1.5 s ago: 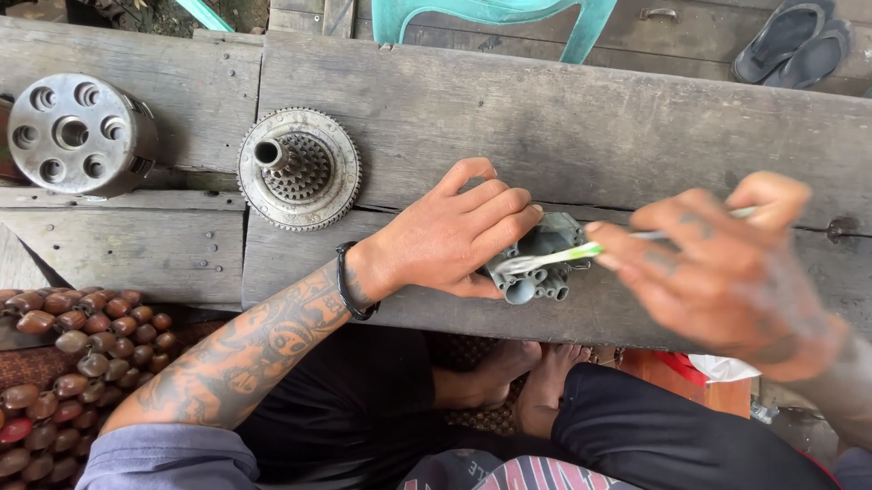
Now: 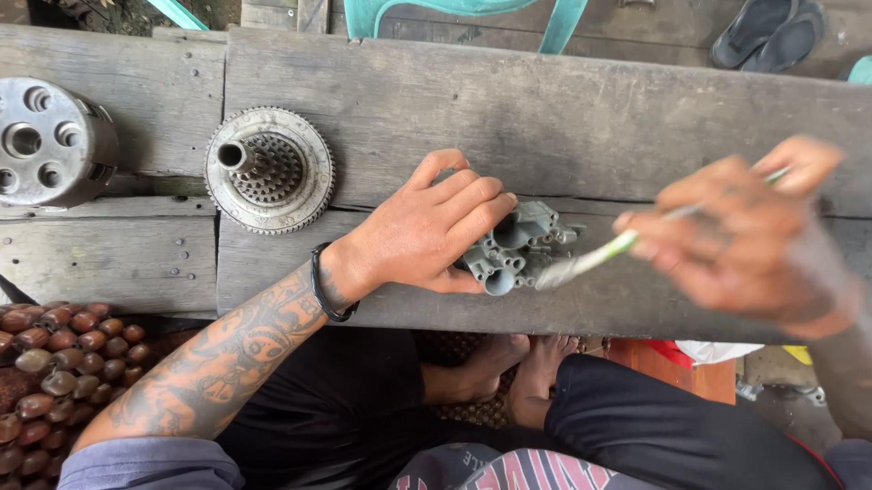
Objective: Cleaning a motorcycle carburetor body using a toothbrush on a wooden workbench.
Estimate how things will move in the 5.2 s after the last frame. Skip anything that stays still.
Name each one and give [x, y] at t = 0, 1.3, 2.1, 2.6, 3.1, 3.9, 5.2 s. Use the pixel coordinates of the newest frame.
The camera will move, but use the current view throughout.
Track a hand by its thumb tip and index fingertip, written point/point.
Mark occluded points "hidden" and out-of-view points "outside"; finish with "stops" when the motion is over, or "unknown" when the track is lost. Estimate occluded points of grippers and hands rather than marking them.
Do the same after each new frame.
grey metal carburetor body: [511, 245] [508, 241] [506, 233] [501, 233] [501, 235] [513, 233] [514, 225]
white and green toothbrush: [647, 231] [639, 235] [673, 190] [668, 217] [631, 255] [668, 243] [653, 244]
left hand: [502, 283]/[510, 198] [502, 276]/[505, 191] [507, 272]/[496, 184] [470, 282]/[518, 193] [493, 311]/[516, 187] [497, 307]/[515, 180] [510, 296]/[510, 177]
right hand: [639, 233]/[622, 223] [633, 232]/[609, 237] [653, 192]/[648, 189] [645, 220]/[648, 210] [610, 252]/[610, 244] [656, 236]/[658, 229] [640, 238]/[641, 237]

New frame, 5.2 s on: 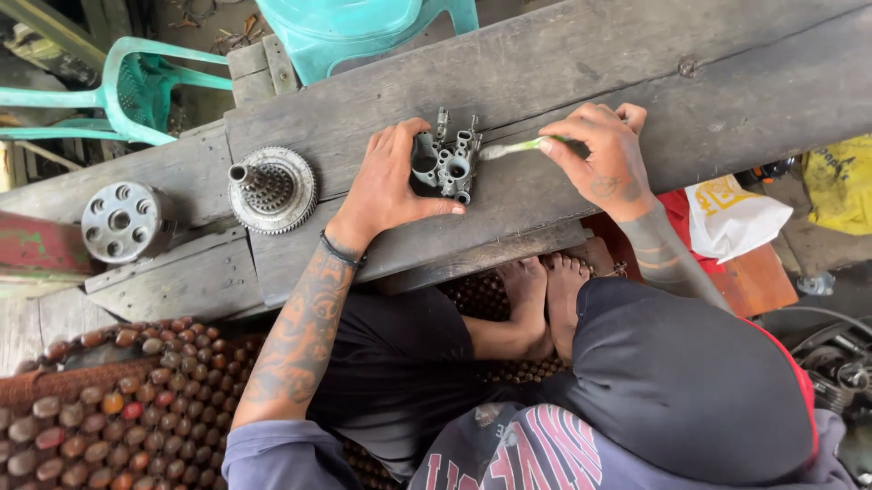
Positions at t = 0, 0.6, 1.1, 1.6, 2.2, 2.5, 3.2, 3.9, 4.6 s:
grey metal carburetor body: [444, 161] [438, 178] [447, 169] [432, 174] [433, 176] [433, 175] [430, 170] [424, 178] [430, 178]
white and green toothbrush: [552, 142] [535, 172] [490, 186] [483, 195] [476, 214] [479, 214] [487, 241] [532, 161] [534, 146]
left hand: [464, 217]/[428, 128] [447, 220]/[409, 157] [459, 212]/[424, 153] [461, 198]/[425, 154] [454, 201]/[423, 139] [455, 203]/[427, 141] [431, 170]/[416, 135] [409, 164]/[398, 129] [417, 168]/[400, 128]
right hand: [540, 141]/[542, 140] [551, 173]/[526, 160] [491, 211]/[482, 152] [488, 214]/[467, 161] [477, 232]/[476, 180] [480, 229]/[475, 177] [491, 261]/[477, 206] [526, 142]/[521, 138] [521, 157]/[536, 146]

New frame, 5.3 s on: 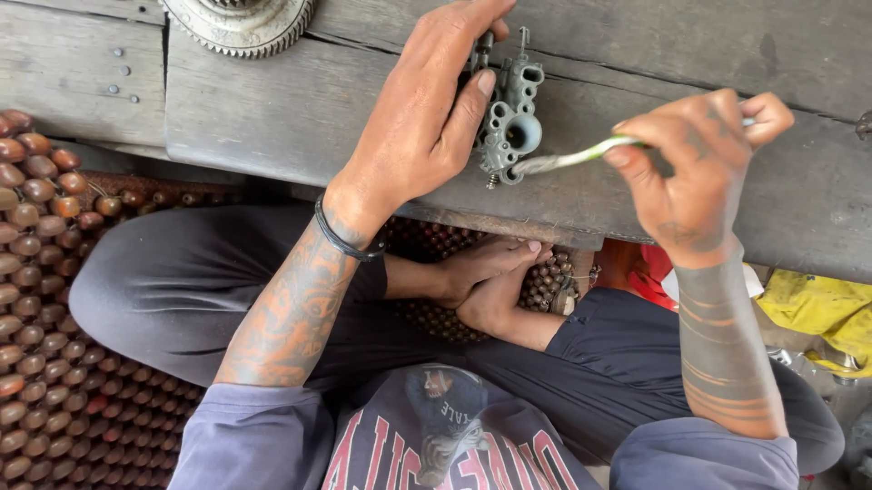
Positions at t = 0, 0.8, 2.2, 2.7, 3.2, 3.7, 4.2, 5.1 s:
white and green toothbrush: [627, 142] [628, 143] [620, 160] [631, 154] [634, 150] [643, 151] [649, 143] [654, 141]
left hand: [490, 81]/[510, 1] [491, 82]/[507, 5] [487, 89]/[504, 3] [487, 86]/[502, 3] [483, 88]/[498, 3] [489, 86]/[490, 10] [488, 80]/[492, 60] [496, 91]/[500, 53]
right hand: [592, 144]/[612, 137] [595, 141]/[615, 139] [596, 158]/[609, 162] [613, 151]/[614, 155] [620, 145]/[624, 146] [642, 143]/[636, 143] [633, 132]/[632, 134] [638, 132]/[640, 134]

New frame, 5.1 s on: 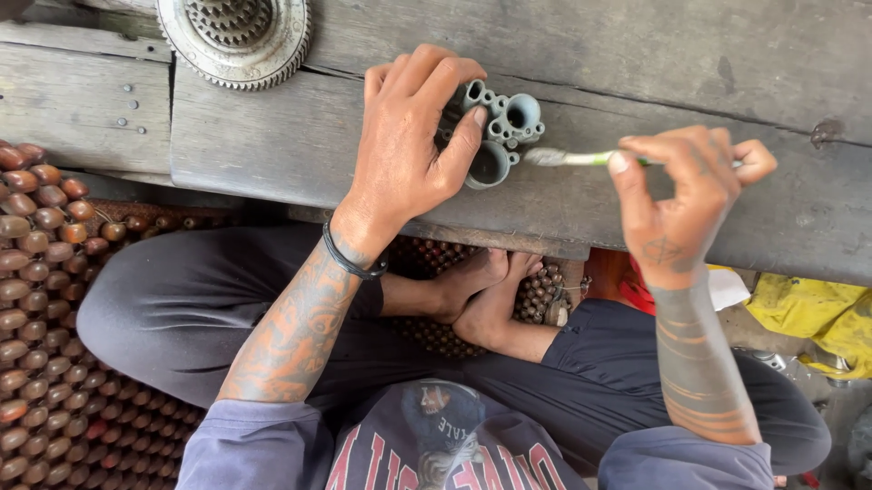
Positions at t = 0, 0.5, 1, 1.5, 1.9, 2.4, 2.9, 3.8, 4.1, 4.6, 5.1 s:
white and green toothbrush: [629, 158] [621, 164] [626, 159] [625, 171] [630, 158] [626, 167] [673, 141] [665, 139] [653, 151] [641, 152] [619, 164]
left hand: [482, 116]/[485, 82] [477, 118]/[484, 83] [480, 119]/[483, 83] [482, 123]/[485, 77] [483, 115]/[490, 75] [486, 109]/[499, 86] [486, 104]/[500, 75] [510, 181]/[518, 65] [495, 181]/[519, 68] [488, 185]/[518, 70] [477, 191]/[524, 75]
right hand: [614, 150]/[616, 151] [604, 154]/[610, 156] [610, 147]/[612, 151] [603, 170]/[612, 168] [610, 153]/[617, 152] [601, 169]/[612, 163] [661, 135]/[668, 144] [665, 119]/[666, 139] [649, 132]/[647, 152] [634, 133]/[639, 155] [599, 151]/[611, 154]

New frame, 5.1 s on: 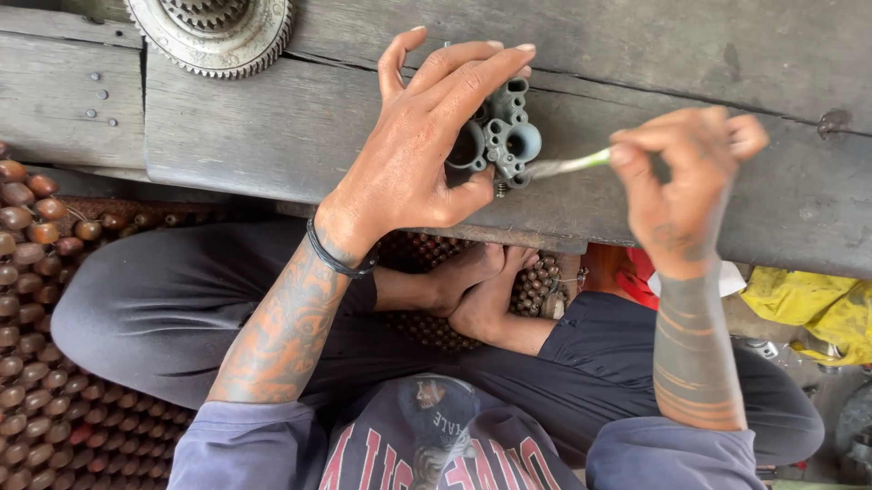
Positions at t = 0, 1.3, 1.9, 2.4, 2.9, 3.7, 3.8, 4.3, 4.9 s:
grey metal carburetor body: [493, 132] [500, 131] [500, 133] [518, 119] [529, 121] [528, 123] stops
white and green toothbrush: [621, 155] [619, 162] [607, 152] [691, 117] [680, 142] [702, 144] [706, 137] [696, 149] [713, 133]
left hand: [475, 183]/[529, 60] [474, 186]/[534, 55] [477, 186]/[529, 54] [519, 172]/[516, 54] [536, 177]/[520, 61] [556, 184]/[521, 58] [551, 191]/[522, 56] [526, 196]/[521, 66] [535, 201]/[522, 69]
right hand: [601, 141]/[613, 145] [607, 144]/[616, 145] [595, 130]/[604, 140] [659, 91]/[693, 110] [643, 122]/[677, 137] [660, 133]/[701, 139] [671, 122]/[713, 136] [662, 125]/[691, 139] [687, 105]/[721, 130]

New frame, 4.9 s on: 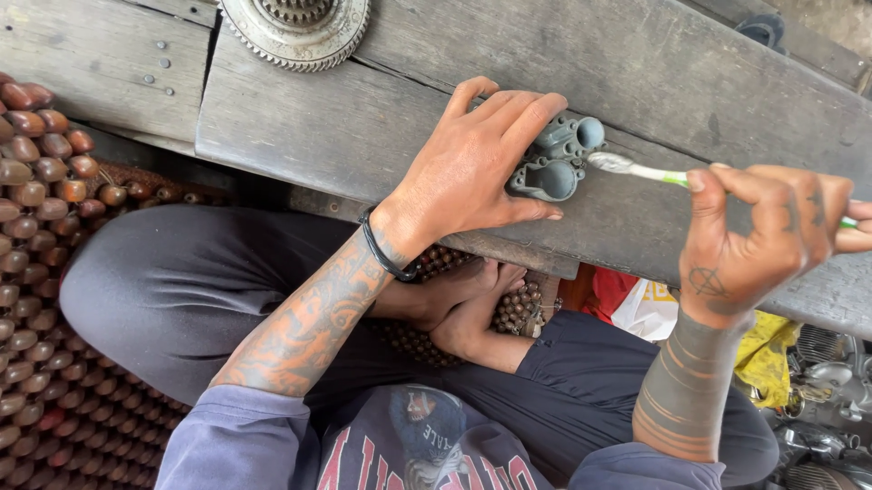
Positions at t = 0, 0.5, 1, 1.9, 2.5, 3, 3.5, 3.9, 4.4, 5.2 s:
white and green toothbrush: [706, 184] [679, 176] [715, 179] [695, 190] [656, 183] [715, 172] [671, 185] [707, 179] [685, 184] [672, 194]
right hand: [688, 157]/[710, 182] [663, 160]/[677, 178] [699, 153]/[717, 183] [675, 172]/[697, 188] [643, 158]/[655, 181] [697, 145]/[717, 175] [657, 156]/[672, 187] [695, 154]/[707, 186] [675, 160]/[688, 184] [654, 171]/[674, 194]

